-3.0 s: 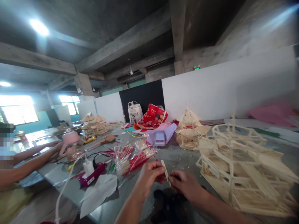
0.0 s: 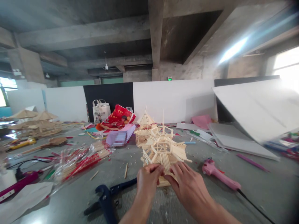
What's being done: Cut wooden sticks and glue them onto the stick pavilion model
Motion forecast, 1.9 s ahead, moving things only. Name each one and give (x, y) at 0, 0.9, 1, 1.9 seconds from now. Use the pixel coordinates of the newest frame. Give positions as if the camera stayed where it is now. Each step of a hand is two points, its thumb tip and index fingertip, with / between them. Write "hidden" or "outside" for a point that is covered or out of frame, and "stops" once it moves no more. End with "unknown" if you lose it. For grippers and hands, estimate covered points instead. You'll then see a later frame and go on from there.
right hand: (167, 175)/(171, 176) (166, 169)/(170, 171) (165, 170)/(169, 172) (173, 185)/(175, 185)

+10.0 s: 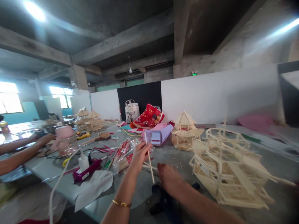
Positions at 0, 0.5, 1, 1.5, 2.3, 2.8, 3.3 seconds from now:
bunch of long wooden sticks: (150, 167) (151, 166) (154, 168) (162, 168) hidden hidden hidden
long wooden stick: (149, 159) (150, 155) (151, 154) (160, 156) (161, 154) (163, 158) (165, 158)
left hand: (151, 143)/(151, 149) (151, 143)/(149, 149) (151, 143)/(149, 151) (164, 160)/(161, 163) (167, 159)/(165, 161) (170, 172)/(168, 171) (170, 174)/(168, 173)
right hand: (162, 175)/(159, 170) (165, 175)/(163, 178) (169, 178)/(168, 179) (175, 175)/(173, 182) (169, 172)/(167, 175) (166, 175)/(165, 179) (167, 178)/(164, 181)

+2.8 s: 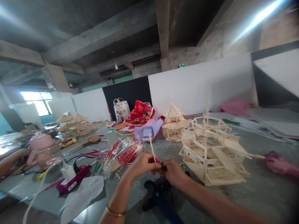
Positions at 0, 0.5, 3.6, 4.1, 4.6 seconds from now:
dark blue cutter: (158, 195) (158, 195) hidden hidden (178, 171)
short wooden stick: (158, 169) (158, 170) (160, 177) outside (162, 207)
long wooden stick: (153, 154) (155, 153) (155, 157) (162, 192) (158, 180)
left hand: (161, 166)/(160, 165) (161, 168)/(160, 168) (163, 174)/(162, 176) (166, 223)/(168, 223) (169, 222)/(170, 220)

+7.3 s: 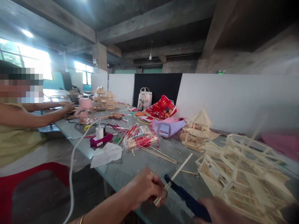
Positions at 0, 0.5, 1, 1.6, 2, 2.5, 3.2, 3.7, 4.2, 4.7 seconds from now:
dark blue cutter: hidden (183, 197) (177, 195) (176, 191) (174, 190) (176, 195) (175, 190) (175, 186) (178, 178) (178, 183)
short wooden stick: (162, 195) (158, 194) (155, 194) (155, 188) (153, 183) hidden hidden hidden hidden hidden
long wooden stick: (175, 176) (172, 177) (168, 179) (168, 178) (165, 176) (168, 178) (168, 174) (170, 168) (171, 157) (171, 158)
left hand: (168, 194)/(167, 197) (164, 194)/(162, 196) (161, 193)/(158, 196) (160, 188)/(157, 193) (159, 183)/(158, 188) (152, 194)/(158, 193) (152, 175)/(153, 185) (154, 174)/(155, 181) (157, 167)/(158, 181) (154, 173)/(156, 181)

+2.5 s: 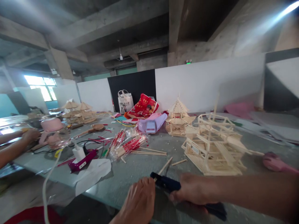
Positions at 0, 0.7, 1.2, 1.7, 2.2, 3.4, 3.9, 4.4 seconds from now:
dark blue cutter: (168, 184) (167, 180) (167, 176) (167, 169) (168, 173) (165, 173) (165, 179) (145, 177)
short wooden stick: hidden hidden hidden hidden hidden hidden (140, 163) (130, 150)
long wooden stick: (161, 171) (160, 167) (161, 162) (159, 151) (160, 152) (160, 162) (177, 133) (175, 145)
left hand: (149, 193)/(155, 189) (146, 175)/(149, 183) (146, 174)/(149, 179) (146, 167)/(150, 178) (146, 173)/(149, 179) (149, 170)/(150, 178) (138, 163)/(139, 172) (132, 151)/(132, 156)
right hand: (175, 198)/(188, 204) (170, 192)/(182, 199) (169, 185)/(178, 196) (164, 181)/(175, 193) (170, 184)/(179, 190) (164, 181)/(177, 192) (168, 185)/(177, 200) (146, 187)/(155, 172)

